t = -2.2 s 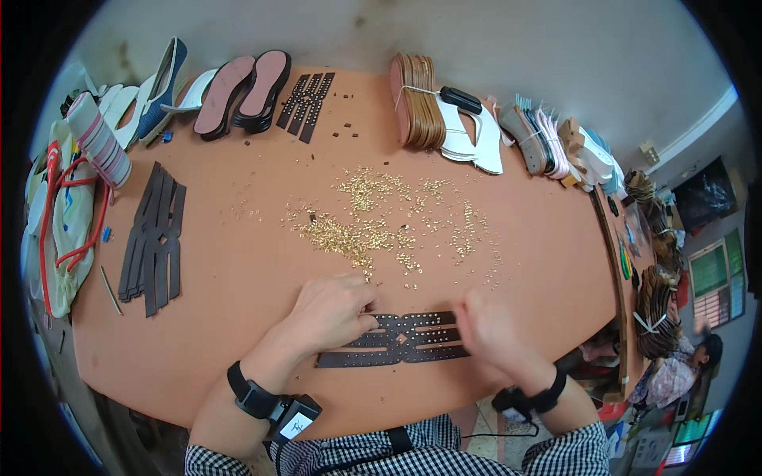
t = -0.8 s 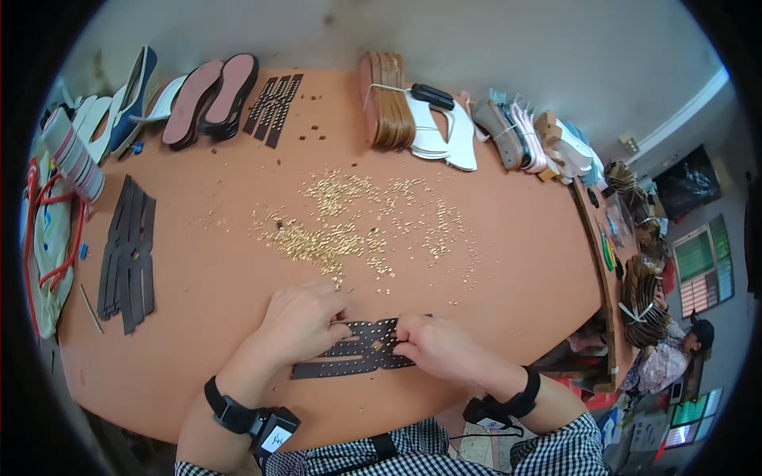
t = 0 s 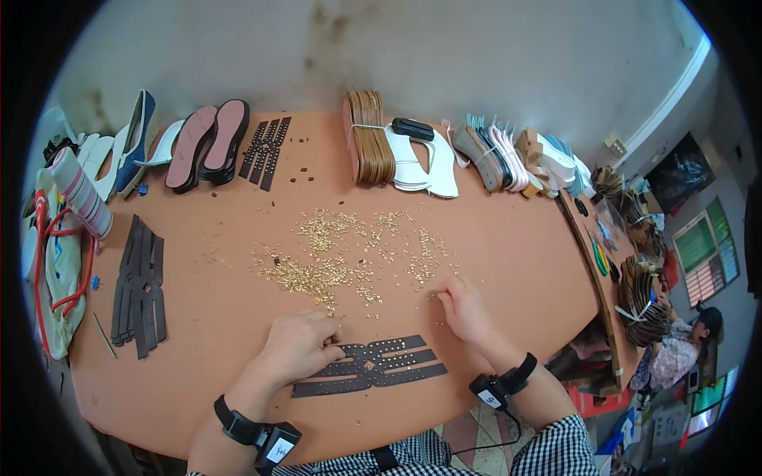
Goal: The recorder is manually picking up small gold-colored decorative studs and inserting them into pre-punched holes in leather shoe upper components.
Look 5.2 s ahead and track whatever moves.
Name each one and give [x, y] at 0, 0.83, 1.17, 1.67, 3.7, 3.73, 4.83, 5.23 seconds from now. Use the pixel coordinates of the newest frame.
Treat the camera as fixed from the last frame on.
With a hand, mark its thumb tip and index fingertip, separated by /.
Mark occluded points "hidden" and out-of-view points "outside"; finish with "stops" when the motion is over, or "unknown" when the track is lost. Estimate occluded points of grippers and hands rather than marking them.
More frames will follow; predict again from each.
small gold stud: [436, 294] [425, 302] [392, 362] [389, 361] hidden hidden hidden hidden
small gold stud: hidden hidden hidden hidden hidden hidden [432, 292] [443, 312]
left hand: [339, 353]/[333, 339] [341, 352]/[334, 340] [343, 351]/[335, 340] [344, 351]/[335, 340] [335, 363]/[325, 354] [334, 364]/[324, 355] [340, 357]/[327, 347] [338, 357]/[323, 346]
right hand: [440, 294]/[443, 291] [431, 311]/[432, 302] [397, 371]/[397, 364] [401, 371]/[399, 364] [430, 305]/[432, 304] [428, 308]/[432, 307] [432, 296]/[436, 295] [438, 318]/[442, 318]

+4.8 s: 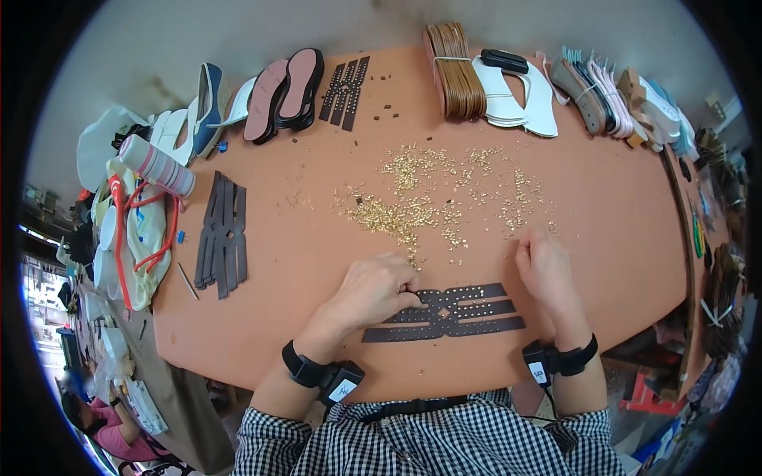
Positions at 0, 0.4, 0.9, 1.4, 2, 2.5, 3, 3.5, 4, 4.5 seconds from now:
small gold stud: [524, 242] [532, 266] [526, 280] [527, 279] [522, 293] [501, 325] stops
right hand: [523, 246]/[527, 245] [526, 271]/[530, 271] [521, 285]/[523, 284] [520, 283]/[524, 283] [517, 298]/[520, 294] [504, 326]/[508, 322] stops

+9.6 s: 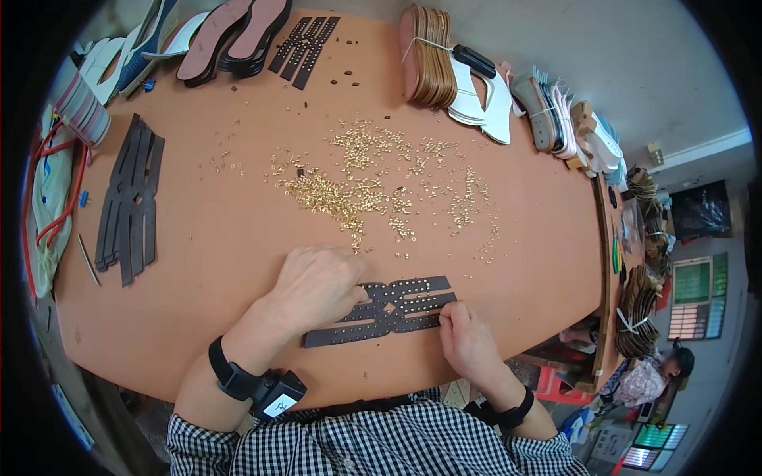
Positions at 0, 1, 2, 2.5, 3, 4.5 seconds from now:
small gold stud: hidden hidden hidden hidden [479, 256] [446, 312]
right hand: [443, 320]/[447, 314] [442, 319]/[445, 314] [434, 316]/[440, 312] [478, 282]/[481, 283] [482, 261]/[484, 258] [448, 318]/[451, 314]

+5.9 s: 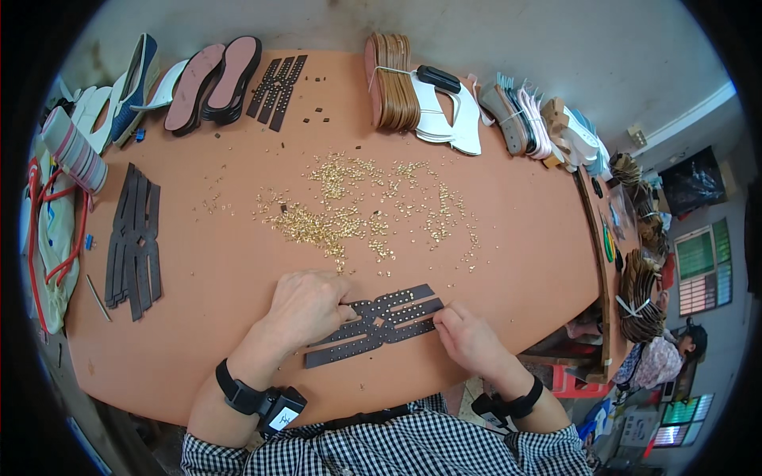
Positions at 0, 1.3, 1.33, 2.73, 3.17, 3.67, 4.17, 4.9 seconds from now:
right hand: [439, 325]/[439, 319] [444, 329]/[444, 324] [444, 329]/[444, 324] [430, 323]/[433, 321] [431, 320]/[435, 318] [429, 319]/[432, 319] [400, 282]/[401, 277] [391, 278]/[391, 272]

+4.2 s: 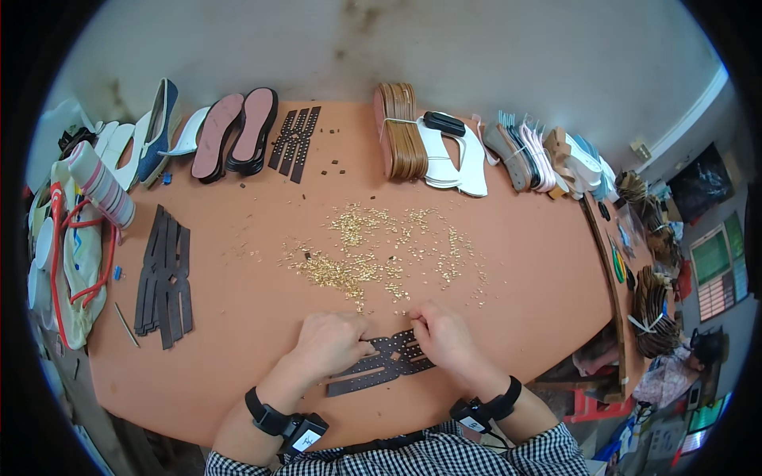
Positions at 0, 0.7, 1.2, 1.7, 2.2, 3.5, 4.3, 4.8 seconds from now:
right hand: [416, 319]/[417, 314] [408, 316]/[407, 310] [410, 318]/[412, 311] [451, 309]/[454, 305] [488, 292]/[484, 283] [460, 268]/[461, 263] [465, 267]/[465, 261] [462, 259]/[465, 259]

